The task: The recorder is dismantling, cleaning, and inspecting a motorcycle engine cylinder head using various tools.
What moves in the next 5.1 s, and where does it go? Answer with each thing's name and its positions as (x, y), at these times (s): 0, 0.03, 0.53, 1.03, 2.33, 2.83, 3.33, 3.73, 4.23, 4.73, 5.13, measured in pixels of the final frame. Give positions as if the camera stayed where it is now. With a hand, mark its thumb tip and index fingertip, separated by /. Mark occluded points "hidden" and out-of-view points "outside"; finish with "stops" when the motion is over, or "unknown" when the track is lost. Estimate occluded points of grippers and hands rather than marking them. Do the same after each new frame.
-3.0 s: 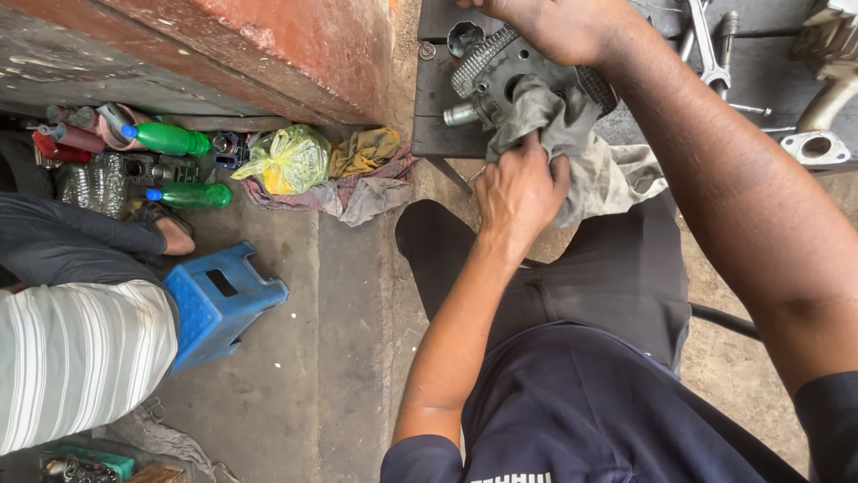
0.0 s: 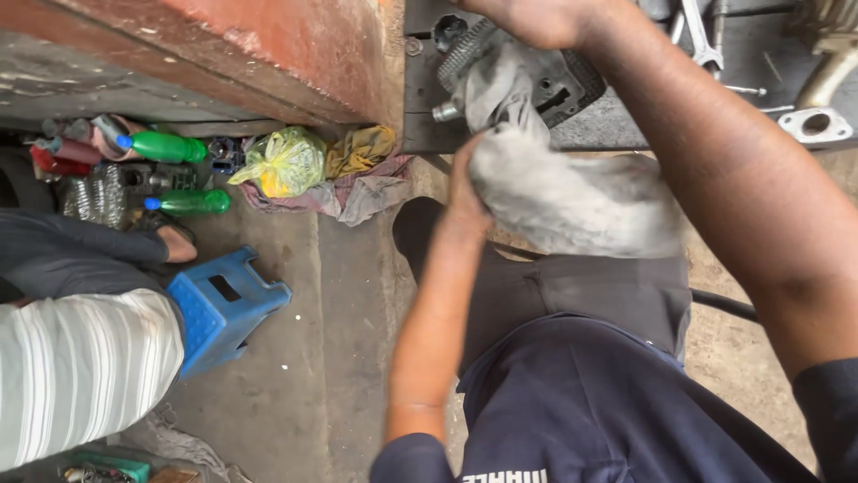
grey cleaning rag: (550, 181) (555, 181) (446, 218) (445, 226) (635, 195) (627, 116) (658, 317) (683, 382) (658, 363) (649, 377) (656, 384)
finned metal cylinder head: hidden hidden hidden (518, 67) (518, 67) (543, 55) (550, 223) (552, 265) (551, 273) (555, 286) (560, 287)
left hand: (510, 142)/(510, 120) (502, 147)/(503, 125) (408, 214)/(426, 201) (413, 225)/(424, 208) (498, 130)/(450, 78) (509, 136)/(460, 73) (482, 322)/(436, 197) (433, 423)/(396, 241) (422, 348)/(414, 298) (442, 425)/(437, 380) (458, 423)/(486, 358)

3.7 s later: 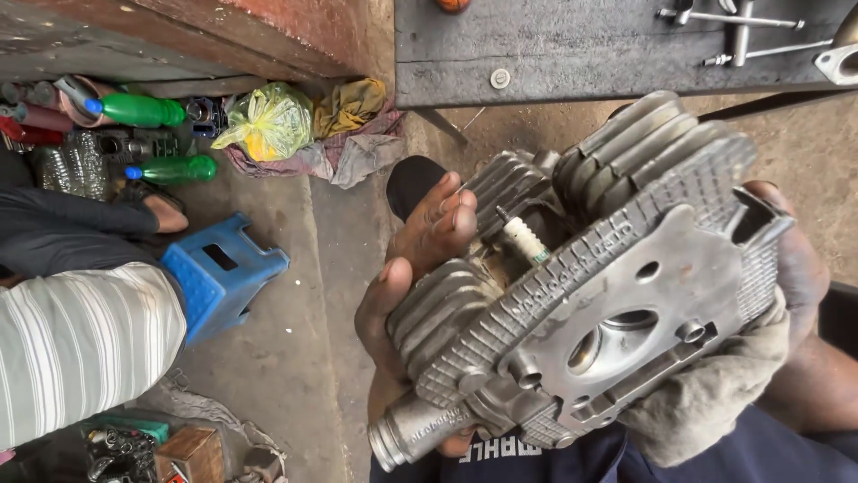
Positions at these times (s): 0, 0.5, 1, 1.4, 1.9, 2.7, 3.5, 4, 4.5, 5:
grey cleaning rag: (711, 389) (694, 385) (680, 394) (686, 399) (660, 377) (714, 431) (720, 426) (698, 389) (671, 344) (639, 290)
finned metal cylinder head: (583, 288) (592, 316) (592, 326) (596, 328) (566, 336) (573, 295) (599, 296) (589, 311) (633, 323) (560, 181)
left hand: (444, 475)/(395, 269) (430, 395)/(420, 345) outside/(454, 478) outside/(523, 474) (607, 457)/(496, 321) (407, 388)/(409, 150) (399, 187)/(470, 140) (418, 385)/(388, 240) (559, 410)/(413, 264) (478, 231)/(458, 129)
right hand: (760, 258)/(748, 198) (678, 323)/(731, 216) (663, 348)/(722, 219) (647, 352)/(697, 215) (610, 354)/(619, 200) (702, 328)/(725, 269) (784, 262)/(736, 263) unknown

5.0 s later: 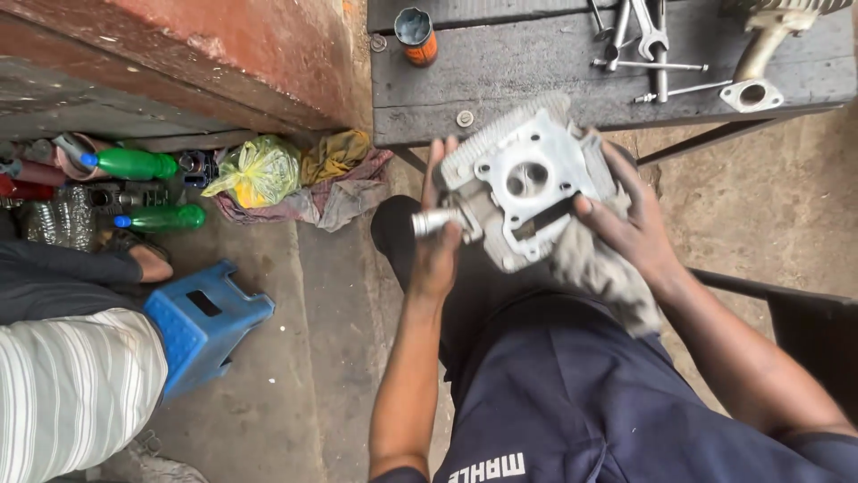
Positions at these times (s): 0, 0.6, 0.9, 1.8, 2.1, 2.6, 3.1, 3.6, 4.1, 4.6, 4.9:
grey cleaning rag: (603, 275) (569, 153) (548, 160) (587, 184) (622, 174) (697, 206) (695, 191) (623, 196) (650, 195) (669, 183) (649, 193)
finned metal cylinder head: (523, 181) (517, 60) (505, 59) (499, 55) stops
thin steel engine valve: hidden hidden hidden hidden hidden hidden (630, 94) (668, 160) (621, 181) (632, 178) (609, 192)
left hand: (456, 224)/(434, 145) (465, 100)/(447, 104) (450, 77)/(417, 79) (554, 191)/(552, 172) (660, 221)/(645, 156) (635, 67)/(613, 46) (644, 97)/(624, 86) (613, 171)/(622, 177) (633, 190)/(608, 162) (603, 193)/(594, 180) (623, 202)/(597, 173)
right hand: (573, 203)/(589, 139) (553, 95)/(589, 11) (533, 106)/(584, 24) (608, 165)/(627, 137) (640, 149)/(634, 136) (737, 155)/(706, 139) (708, 173)/(684, 163) (634, 175)/(625, 169) (663, 157)/(638, 153) (677, 171)/(672, 152) (662, 164)/(657, 162)

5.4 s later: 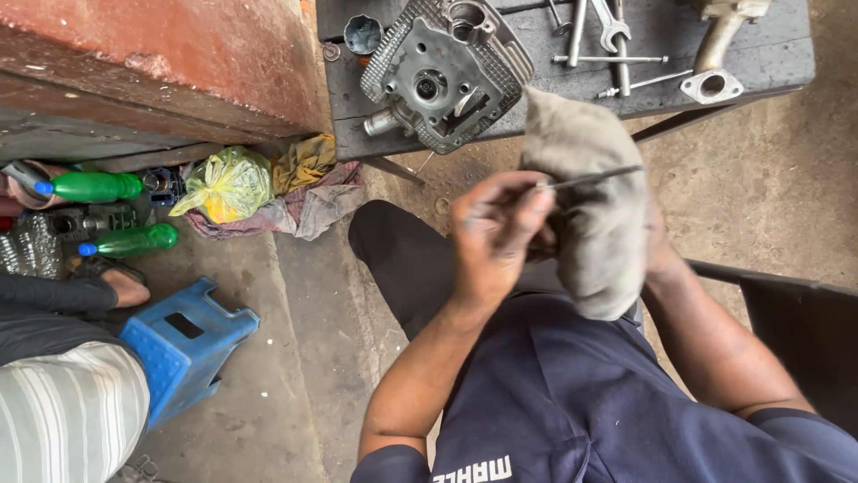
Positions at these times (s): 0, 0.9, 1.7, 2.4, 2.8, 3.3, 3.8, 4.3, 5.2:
grey cleaning rag: (594, 201) (589, 214) (603, 299) (615, 251) (621, 266) (607, 294) (612, 308) (605, 318) (596, 226)
thin steel engine valve: (590, 178) hidden (585, 223) (549, 230) (543, 222) (535, 250) (526, 283) (502, 247) (470, 201)
left hand: (544, 201)/(547, 189) (577, 226)/(563, 219) (578, 236)/(596, 220) (555, 256)/(535, 239) (540, 230)/(548, 214) (519, 278)/(523, 256) (514, 279)/(541, 268) (504, 302)/(520, 275) (467, 207)/(484, 232)
right hand: (608, 208)/(594, 167) (594, 190)/(590, 167) (591, 260)/(569, 215) (550, 239)/(547, 228) (599, 227)/(579, 208) (578, 224)/(561, 223) (576, 217)/(549, 218) (582, 209)/(559, 207) (578, 166)/(539, 191)

